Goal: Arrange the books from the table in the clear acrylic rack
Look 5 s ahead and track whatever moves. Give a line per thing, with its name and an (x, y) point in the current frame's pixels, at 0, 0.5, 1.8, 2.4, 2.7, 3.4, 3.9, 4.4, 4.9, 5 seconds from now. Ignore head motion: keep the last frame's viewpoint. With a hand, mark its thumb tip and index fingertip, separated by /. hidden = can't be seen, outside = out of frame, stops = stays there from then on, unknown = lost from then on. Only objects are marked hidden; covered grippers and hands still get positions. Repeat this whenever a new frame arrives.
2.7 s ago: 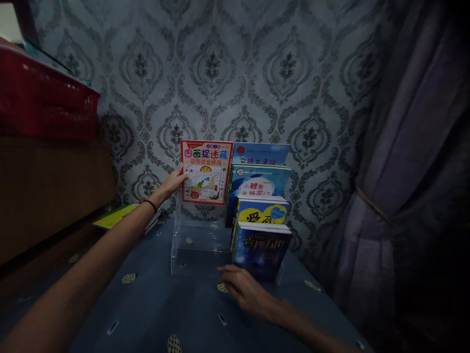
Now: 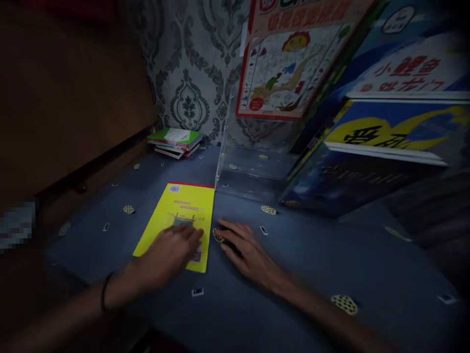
yellow math workbook: (180, 224) (181, 234) (185, 253) (192, 256) (190, 256) (184, 259) (186, 257) stops
left hand: (193, 242)/(202, 235) (185, 201)/(187, 193) (185, 205)/(187, 203) (223, 233)/(230, 225) (222, 238)/(231, 227) (178, 217)/(184, 208) (174, 209)/(181, 206) stops
right hand: (223, 243)/(213, 233) (209, 237)/(203, 237) (223, 237)/(218, 225) (240, 225)/(229, 207) (236, 228)/(225, 212) (227, 233)/(220, 233) (214, 223)/(209, 224) (166, 246)/(161, 234) (142, 316)/(129, 301) (156, 301)/(147, 281)

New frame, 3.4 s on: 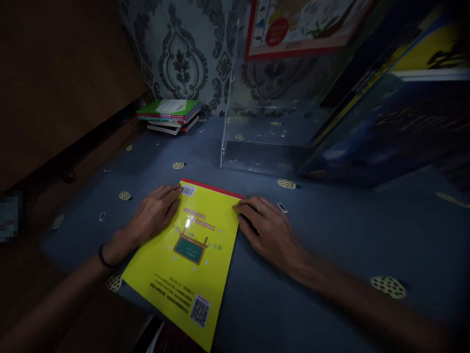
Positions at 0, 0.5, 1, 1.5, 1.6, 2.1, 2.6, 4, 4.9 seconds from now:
yellow math workbook: (189, 249) (194, 247) (198, 242) (195, 243) (195, 242) (194, 241) (194, 242) (161, 222) (188, 238)
left hand: (179, 200)/(185, 191) (174, 192)/(182, 188) (172, 193)/(182, 189) (171, 194)/(182, 189) (171, 194)/(182, 189) (193, 211)/(201, 202) outside/(244, 347) (112, 83)/(90, 126) (183, 198)/(183, 181)
right hand: (239, 215)/(231, 215) (222, 205)/(217, 206) (169, 234)/(163, 221) (147, 314)/(132, 297) (162, 296)/(150, 274) (234, 205)/(221, 191) (233, 206)/(222, 192) (231, 291)/(217, 288) (207, 321)/(181, 307)

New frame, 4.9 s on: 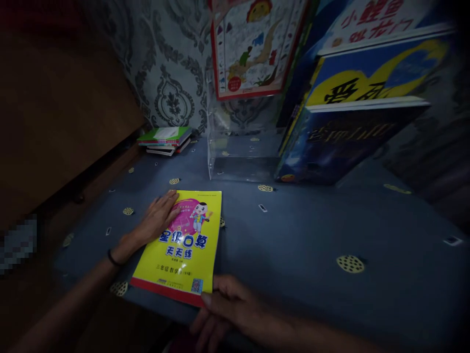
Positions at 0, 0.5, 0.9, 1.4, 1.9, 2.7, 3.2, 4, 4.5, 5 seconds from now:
left hand: (179, 208)/(179, 195) (189, 209)/(190, 197) (214, 213)/(218, 198) (216, 211)/(223, 197) (218, 270)/(228, 243) (191, 252)/(197, 228) (178, 211)/(178, 198) (164, 211)/(172, 199) (168, 211)/(172, 203) (172, 206)/(177, 202)

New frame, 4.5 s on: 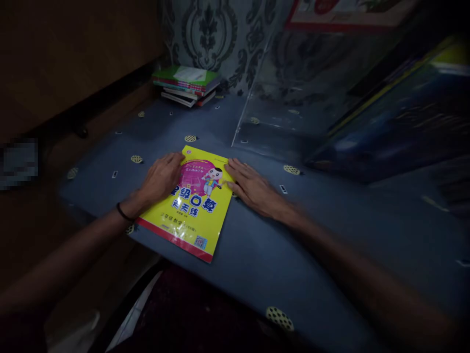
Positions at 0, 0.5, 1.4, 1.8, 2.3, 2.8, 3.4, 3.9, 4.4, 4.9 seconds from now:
yellow math workbook: (191, 198) (189, 197) (192, 187) (193, 182) (192, 185) (190, 186) (190, 187) (188, 187) (185, 184) (180, 191)
left hand: (181, 167)/(185, 160) (187, 164)/(191, 160) (227, 210)/(229, 199) (229, 196)/(226, 199) (231, 193)/(230, 199) (231, 198)/(228, 199) (229, 195)/(226, 200) (229, 195)/(226, 201) (218, 194)/(218, 197) (156, 177)/(157, 172)
right hand: (226, 184)/(220, 167) (245, 181)/(233, 173) (250, 187)/(235, 180) (247, 194)/(232, 185) (247, 193)/(233, 185) (248, 193)/(232, 185) (246, 193)/(232, 185) (247, 192)/(233, 184) (241, 206)/(227, 203) (224, 185)/(221, 175)

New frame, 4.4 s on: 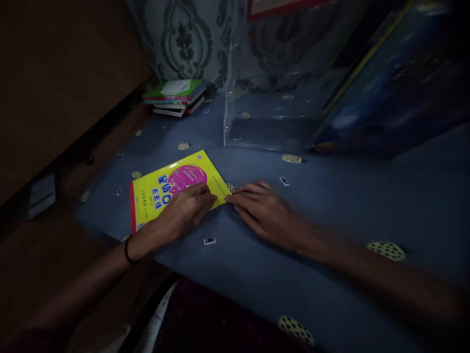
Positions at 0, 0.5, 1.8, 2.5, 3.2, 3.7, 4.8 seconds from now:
yellow math workbook: (176, 192) (177, 199) (173, 201) (172, 204) (171, 202) (174, 203) (195, 204)
left hand: (210, 197)/(213, 200) (153, 189)/(155, 185) (171, 248)/(191, 242) (176, 249)/(184, 244) (178, 256)/(187, 247) (153, 202)/(156, 190) (129, 238)/(156, 227)
right hand: (234, 206)/(221, 205) (218, 187)/(215, 178) (207, 248)/(184, 234) (209, 245)/(191, 231) (213, 255)/(190, 251) (213, 266)/(190, 250) (205, 144)/(184, 150)

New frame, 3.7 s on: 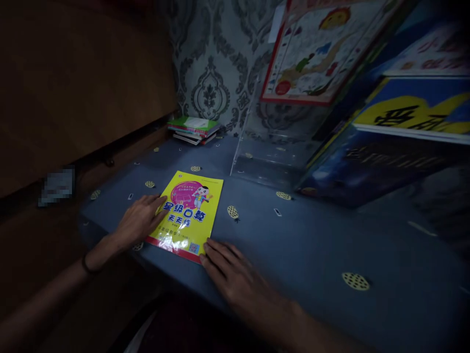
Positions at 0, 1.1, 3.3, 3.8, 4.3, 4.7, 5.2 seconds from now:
yellow math workbook: (186, 213) (213, 214) (202, 243) (200, 238) (200, 237) (201, 239) (200, 249)
left hand: (167, 209)/(168, 199) (160, 231)/(184, 226) unknown
right hand: (216, 277)/(196, 259) (225, 169)/(205, 170) (233, 246)/(234, 217) (220, 265)/(210, 231) (196, 291)/(187, 255) (221, 312)/(211, 255) (165, 214)/(163, 198)

